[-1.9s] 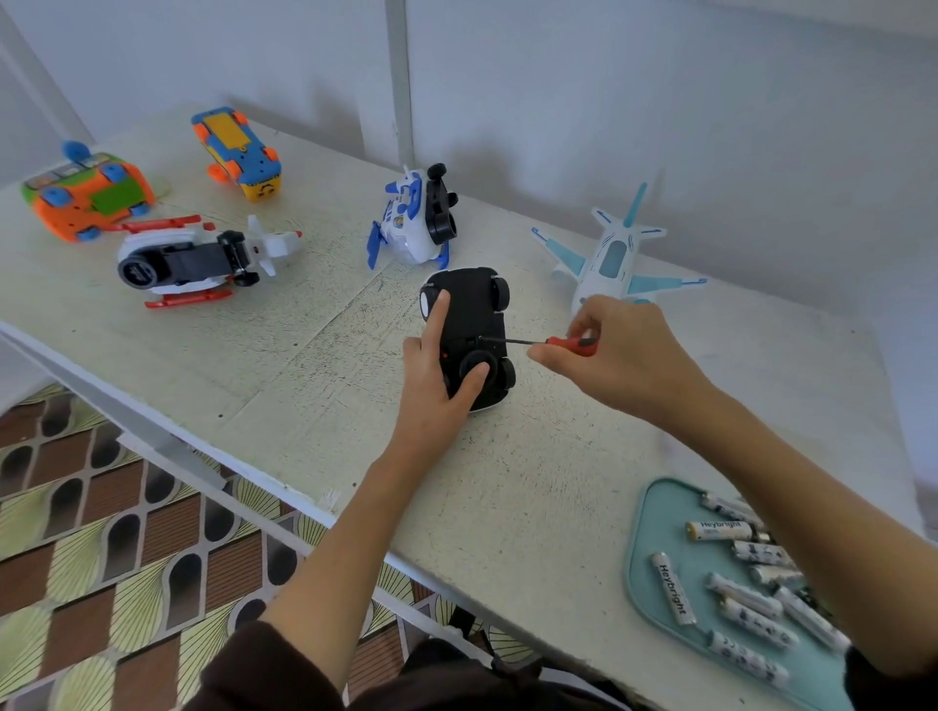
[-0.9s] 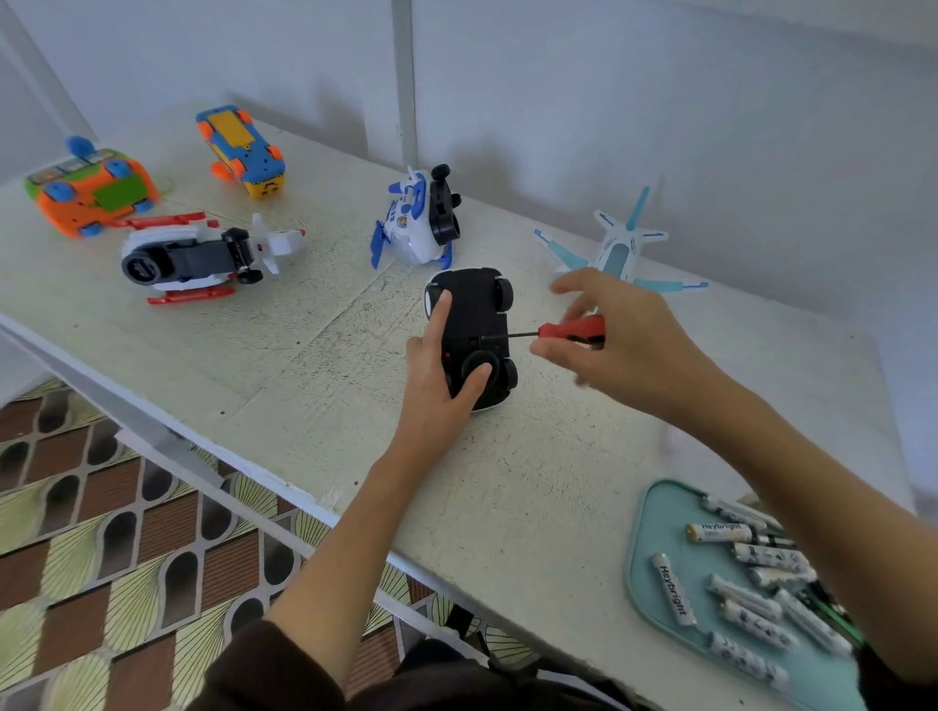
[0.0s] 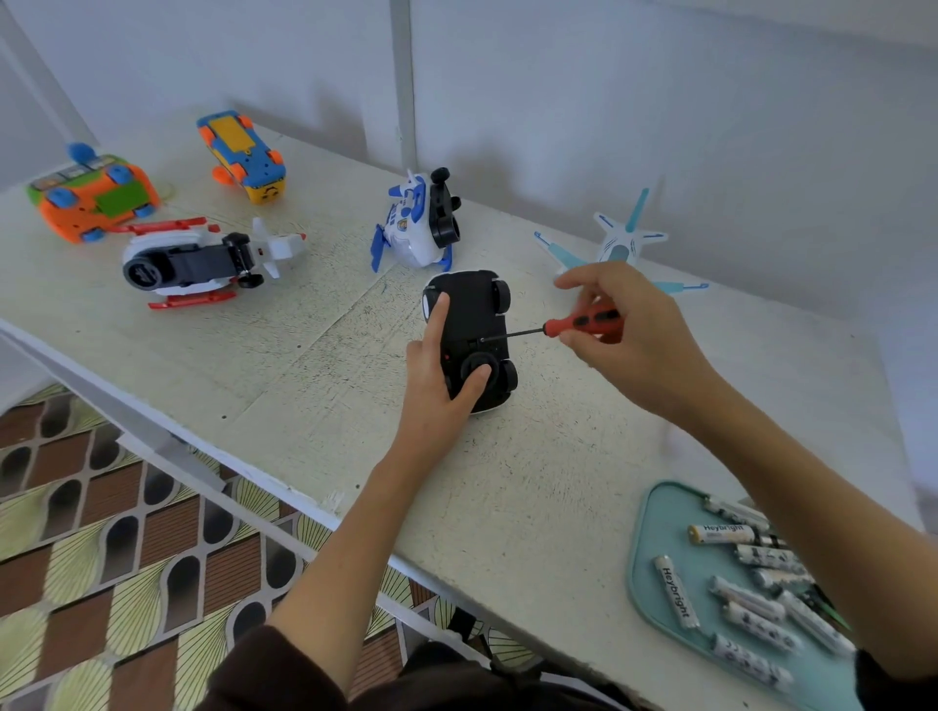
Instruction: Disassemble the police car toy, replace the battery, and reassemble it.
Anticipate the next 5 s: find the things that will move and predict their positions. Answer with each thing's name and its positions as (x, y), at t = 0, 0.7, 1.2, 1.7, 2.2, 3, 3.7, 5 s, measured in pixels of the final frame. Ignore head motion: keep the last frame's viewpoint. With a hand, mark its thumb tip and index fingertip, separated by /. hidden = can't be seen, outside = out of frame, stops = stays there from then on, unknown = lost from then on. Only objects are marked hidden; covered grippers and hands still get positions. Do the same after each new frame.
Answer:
red-handled screwdriver: (551, 328) (552, 335) (551, 333) (551, 334) (551, 334) (544, 364) (528, 379) (549, 368)
left hand: (486, 365)/(445, 295) (486, 367)/(445, 297) (486, 363)/(443, 297) (483, 361)/(442, 297) (480, 360)/(437, 296) (482, 361)/(438, 295) (464, 356)/(428, 293) (472, 358)/(434, 293)
right hand: (556, 319)/(559, 277) (553, 339)/(547, 295) (545, 310)/(552, 288) (559, 297)/(561, 304) (560, 333)/(540, 290) (537, 364)/(539, 358) (525, 381)/(536, 385) (541, 374)/(545, 356)

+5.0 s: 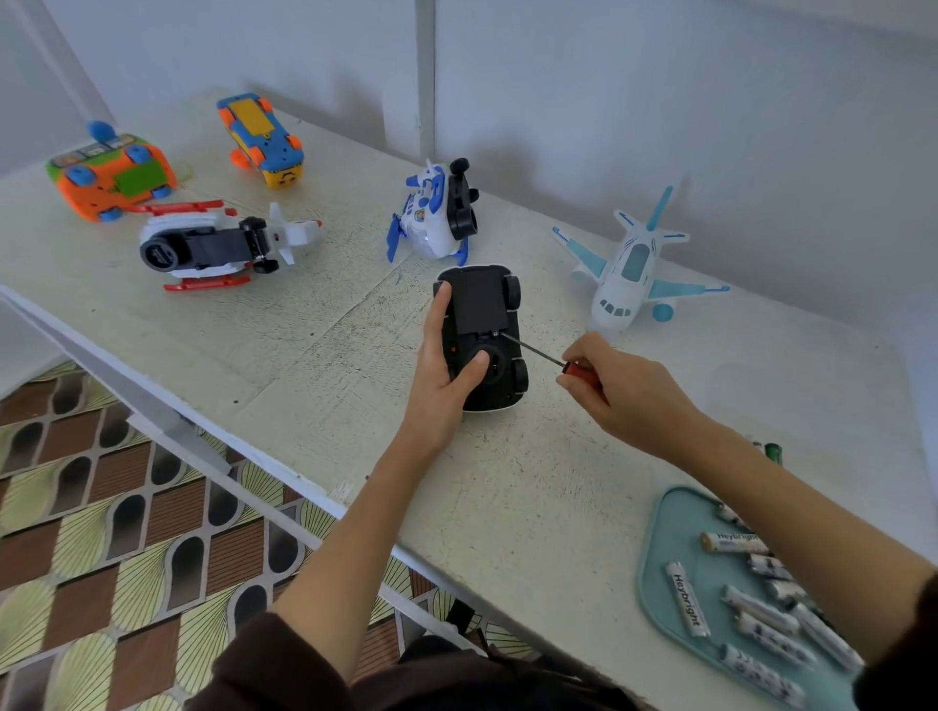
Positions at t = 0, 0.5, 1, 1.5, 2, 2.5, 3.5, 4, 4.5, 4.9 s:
toy police car: (482, 337) (490, 342) (493, 344) (473, 332) (462, 327) (520, 317) (769, 318) (791, 332) (820, 326) (831, 333)
red-handled screwdriver: (566, 367) (550, 354) (567, 360) (618, 414) (609, 448) (676, 383) (861, 404) (866, 422) outside outside
black battery cover: (478, 305) (486, 310) (502, 319) (552, 378) (544, 425) (552, 436) stops
white AA battery: hidden hidden hidden (484, 298) (472, 295) (540, 285) (810, 288) (833, 298) (866, 308) (879, 329)
green AA battery: hidden hidden hidden (470, 298) (457, 297) (525, 285) (791, 280) (813, 294) (852, 296) (869, 315)
white AA battery: hidden hidden (475, 319) (455, 303) (443, 300) (509, 283) (767, 277) (791, 290) (832, 290) (853, 306)
left hand: (487, 353)/(452, 285) (495, 356)/(461, 286) (495, 359)/(469, 292) (482, 354)/(443, 290) (472, 355)/(437, 289) (525, 344)/(502, 270) (751, 351)/(786, 260) (783, 359)/(813, 266) (804, 347)/(869, 262) (799, 344)/(898, 280)
right hand: (557, 371)/(562, 354) (517, 367)/(500, 304) (548, 359)/(523, 314) (600, 416)/(570, 372) (591, 452)/(554, 416) (661, 402)/(658, 386) (846, 403)/(846, 399) (852, 415)/(855, 412) (936, 404)/(936, 395) outside

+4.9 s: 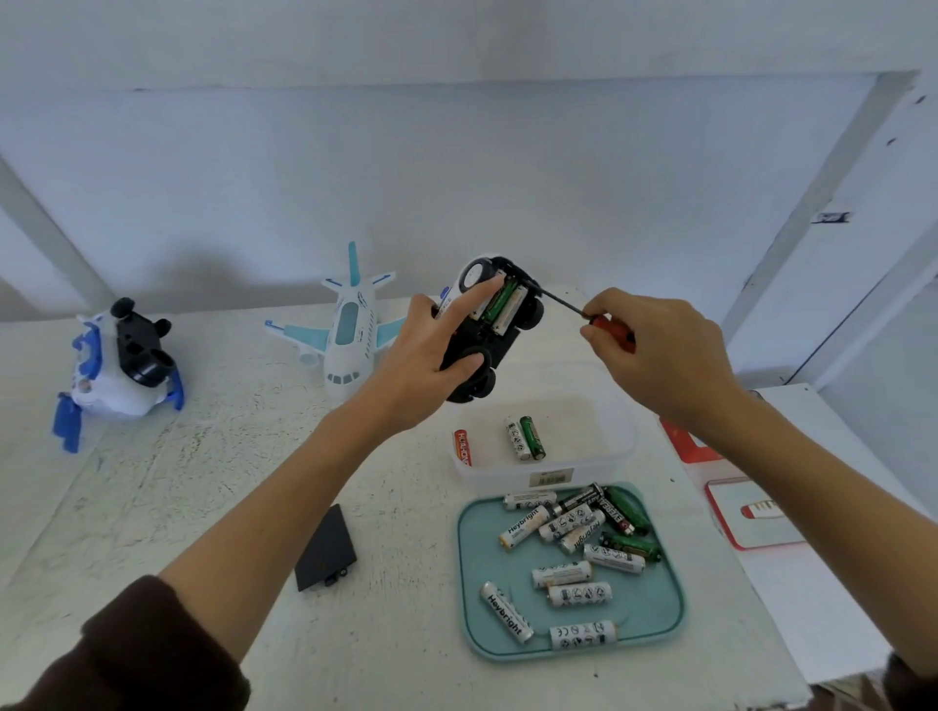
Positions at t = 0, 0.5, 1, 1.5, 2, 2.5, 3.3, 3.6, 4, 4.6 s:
toy police car: (485, 327) (495, 330) (499, 332) (505, 335) (509, 338) (513, 339) (516, 346) (520, 347) (504, 337) (493, 324)
red-handled screwdriver: (592, 320) (598, 324) (614, 335) (627, 339) (616, 342) (611, 344) (626, 354) (620, 349) (611, 342) (600, 317)
white AA battery: (510, 309) (522, 319) (527, 332) (532, 336) (538, 340) (541, 341) (544, 357) (548, 362) (585, 452) (585, 452)
green AA battery: (498, 302) (513, 311) (521, 323) (526, 325) (532, 329) (535, 327) (539, 345) (545, 349) (531, 335) (515, 296)
white AA battery: (485, 301) hidden hidden hidden hidden hidden hidden hidden hidden (502, 291)
left hand: (476, 343)/(494, 272) (487, 346)/(517, 278) (484, 346)/(529, 291) (492, 349)/(535, 291) (499, 349)/(547, 294) (502, 349)/(552, 291) (503, 359)/(562, 315) (505, 360)/(570, 321) (489, 350)/(549, 307) (495, 342)/(517, 266)
right hand: (585, 316)/(586, 311) (591, 316)/(592, 314) (610, 330)/(609, 337) (624, 334)/(617, 335) (609, 324)/(607, 326) (606, 331)/(600, 334) (616, 351)/(615, 356) (609, 348)/(602, 345) (597, 335)/(593, 337) (596, 316)/(593, 312)

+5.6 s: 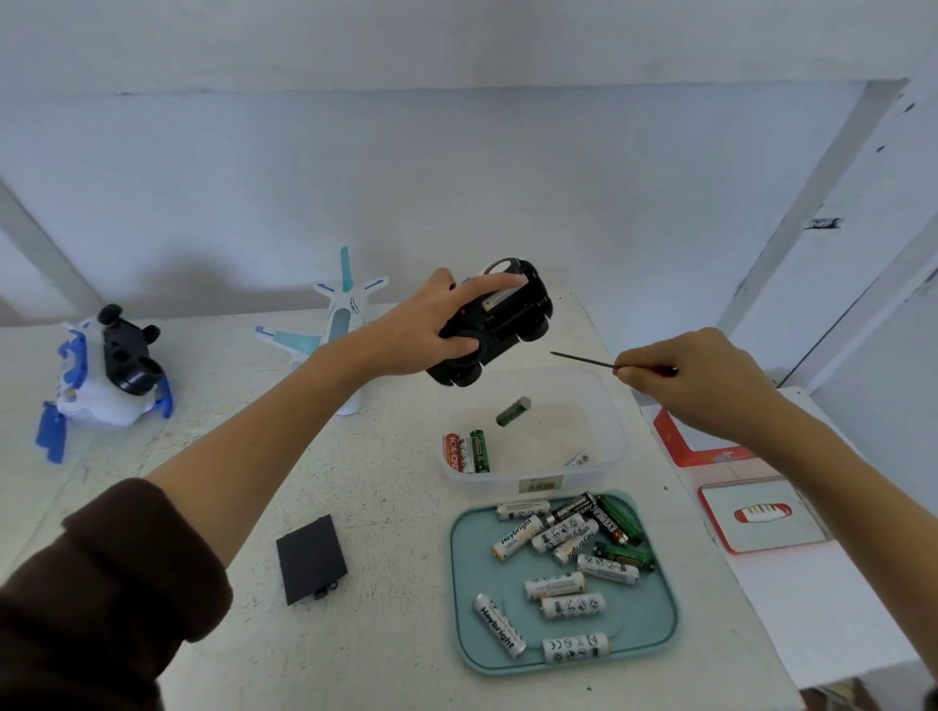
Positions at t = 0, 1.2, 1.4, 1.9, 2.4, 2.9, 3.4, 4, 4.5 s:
toy police car: (491, 323) (495, 320) (493, 329) (499, 338) (499, 341) (502, 334) (358, 345) (105, 498) (169, 453)
red-handled screwdriver: (619, 367) (552, 361) (573, 323) (592, 312) (616, 329) (628, 378) (473, 427) (313, 491) (308, 508)
white AA battery: (501, 295) (487, 282) (491, 294) (505, 318) (517, 325) (468, 449) hidden hidden hidden
left hand: (475, 333)/(517, 268) (505, 336)/(493, 251) (497, 347)/(502, 265) (489, 352)/(523, 285) (490, 352)/(540, 294) (490, 345)/(532, 281) (363, 368)/(346, 282) (126, 519)/(28, 453) (179, 476)/(106, 413)
right hand: (618, 361)/(607, 365) (545, 358)/(544, 364) (570, 322)/(569, 329) (583, 303)/(584, 306) (609, 328)/(606, 332) (623, 369)/(614, 372) (482, 420)/(456, 419) (324, 480)/(310, 468) (351, 491)/(325, 470)

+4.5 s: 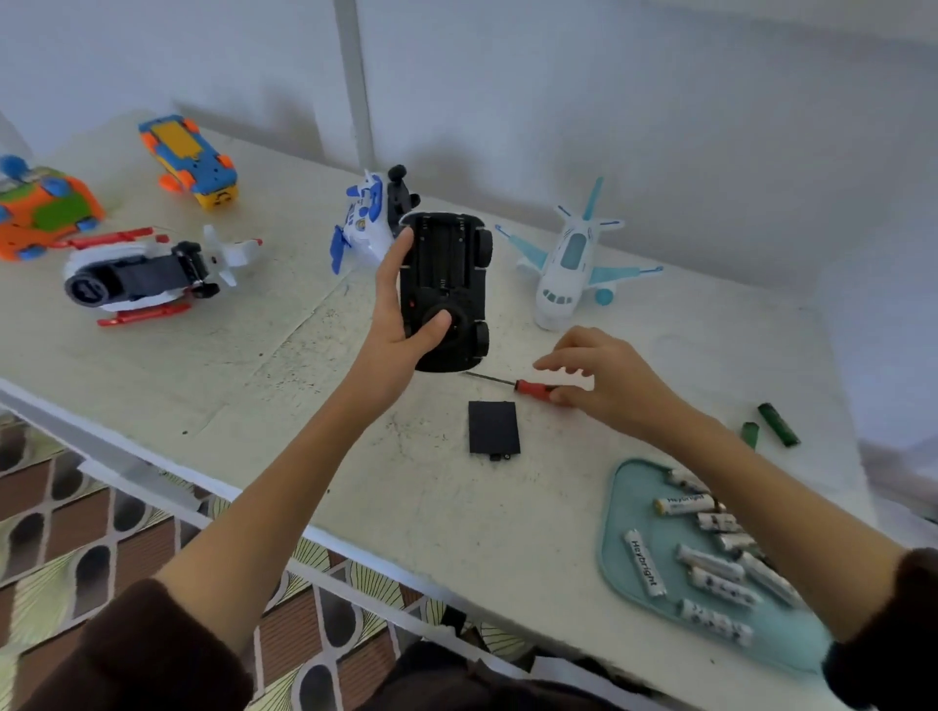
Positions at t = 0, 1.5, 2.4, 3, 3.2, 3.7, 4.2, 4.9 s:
toy police car: (446, 292) (683, 305) (698, 315) (722, 320) (724, 326) (717, 341) (710, 344) (706, 344)
white Heybright battery: (645, 563) (796, 266) (729, 288) (760, 286) (762, 291) (751, 311) (744, 314) (741, 312)
white battery with orange tip: (683, 504) (683, 504) (683, 504) (683, 504) (683, 504) (679, 505) (666, 487) (781, 353)
left hand: (445, 313)/(420, 241) (679, 328)/(684, 242) (692, 338)/(707, 247) (718, 344)/(728, 257) (715, 350)/(732, 269) (709, 363)/(720, 281) (699, 365)/(709, 283) (704, 363)/(700, 280)
right hand: (549, 391)/(533, 363) (757, 279)/(798, 250) (721, 312)/(729, 285) (743, 308)/(755, 279) (742, 311)/(757, 288) (706, 497)/(699, 490) (660, 488)/(648, 448) (797, 333)/(829, 315)

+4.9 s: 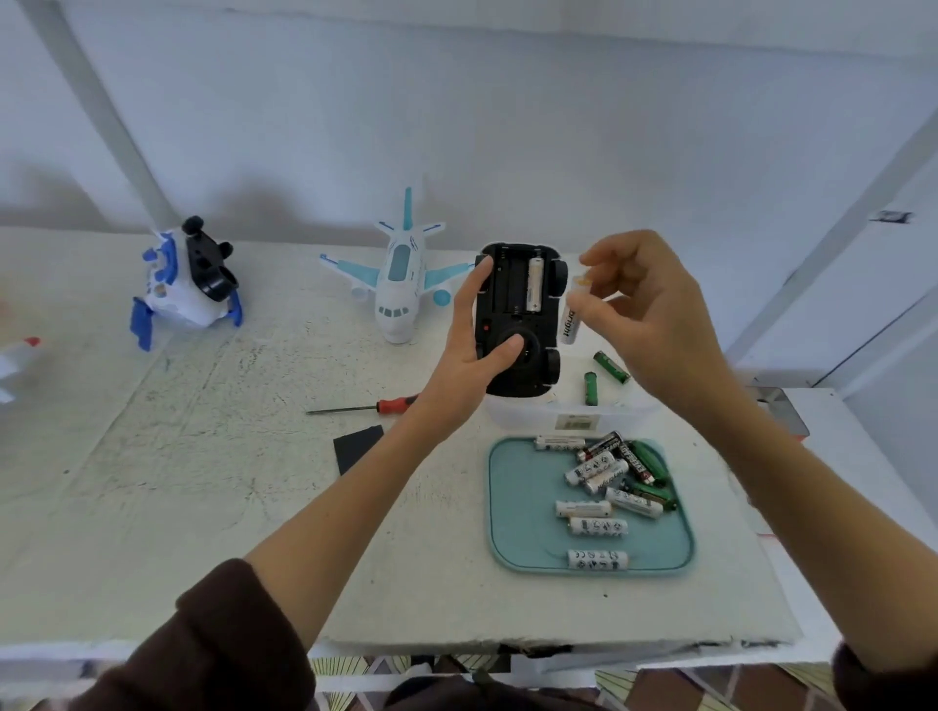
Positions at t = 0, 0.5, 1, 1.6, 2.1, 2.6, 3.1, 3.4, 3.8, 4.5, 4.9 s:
white battery with orange tip: (573, 311) (523, 280) (521, 279) (527, 283) (523, 284) (523, 284) (520, 281) (521, 280) (522, 266) stops
white AA battery: hidden hidden hidden hidden (581, 509) (574, 500) (583, 285) (570, 276) (514, 286) (510, 284) (508, 282)
right hand: (568, 293)/(581, 272) (520, 265)/(535, 258) (514, 292)/(527, 279) (536, 284)/(536, 255) (575, 507)/(569, 502) (563, 522)/(561, 518) (582, 257)/(580, 260) (526, 270)/(548, 275) (535, 286)/(525, 277) (508, 302)/(517, 292) (508, 296)/(511, 298)

